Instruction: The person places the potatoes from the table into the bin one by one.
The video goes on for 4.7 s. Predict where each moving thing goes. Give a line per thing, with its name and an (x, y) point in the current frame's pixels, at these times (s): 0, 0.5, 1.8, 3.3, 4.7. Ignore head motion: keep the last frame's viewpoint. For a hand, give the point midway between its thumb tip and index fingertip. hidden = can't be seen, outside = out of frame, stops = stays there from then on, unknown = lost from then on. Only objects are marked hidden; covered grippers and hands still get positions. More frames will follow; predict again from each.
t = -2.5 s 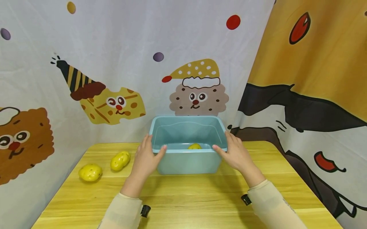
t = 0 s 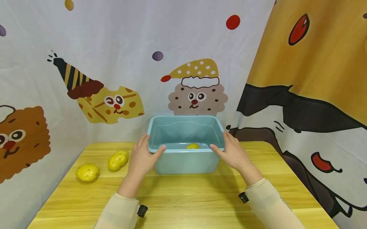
left hand: (157, 141) (155, 142) (141, 147) (122, 153) (118, 155)

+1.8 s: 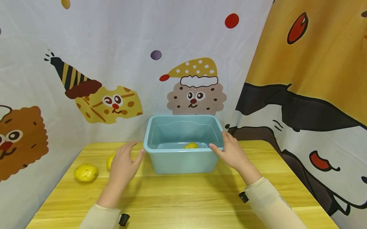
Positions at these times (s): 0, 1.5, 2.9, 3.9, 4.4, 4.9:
left hand: (140, 147) (120, 153) (117, 155) (120, 157) stops

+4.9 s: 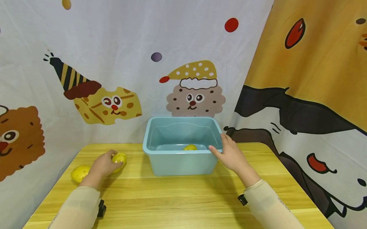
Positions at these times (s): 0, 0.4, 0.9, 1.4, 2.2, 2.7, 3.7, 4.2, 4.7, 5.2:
yellow potato: (118, 162) (118, 162) (118, 162) (120, 160) (124, 155) (126, 151) (129, 144) (131, 140) (134, 138) (139, 136)
left hand: (119, 160) (119, 160) (120, 159) (121, 158) (126, 154) (127, 151) (131, 145) (132, 141) (136, 138) (141, 137)

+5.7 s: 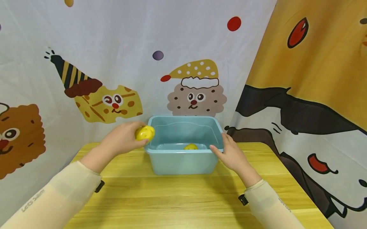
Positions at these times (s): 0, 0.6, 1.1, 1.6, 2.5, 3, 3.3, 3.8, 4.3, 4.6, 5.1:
yellow potato: (144, 134) (150, 134) (154, 134) (156, 134) (157, 135) (159, 136) (159, 134) (160, 135) (160, 137) (160, 139) (160, 143)
left hand: (147, 135) (152, 135) (156, 134) (159, 133) (162, 133) (163, 134) (164, 132) (166, 133) stops

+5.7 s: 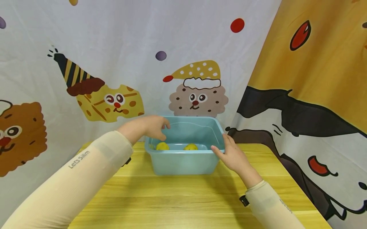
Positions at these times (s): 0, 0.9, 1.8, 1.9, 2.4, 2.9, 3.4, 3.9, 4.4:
left hand: (168, 134) (167, 137) (164, 137) (163, 138) (160, 139) (157, 140) (155, 142) (152, 143) (146, 147)

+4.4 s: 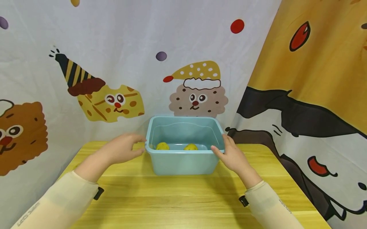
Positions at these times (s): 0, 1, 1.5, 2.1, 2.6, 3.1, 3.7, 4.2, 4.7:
left hand: (146, 146) (136, 148) (132, 149) (122, 150) (114, 151) (106, 154) (97, 157) (92, 162) (91, 166)

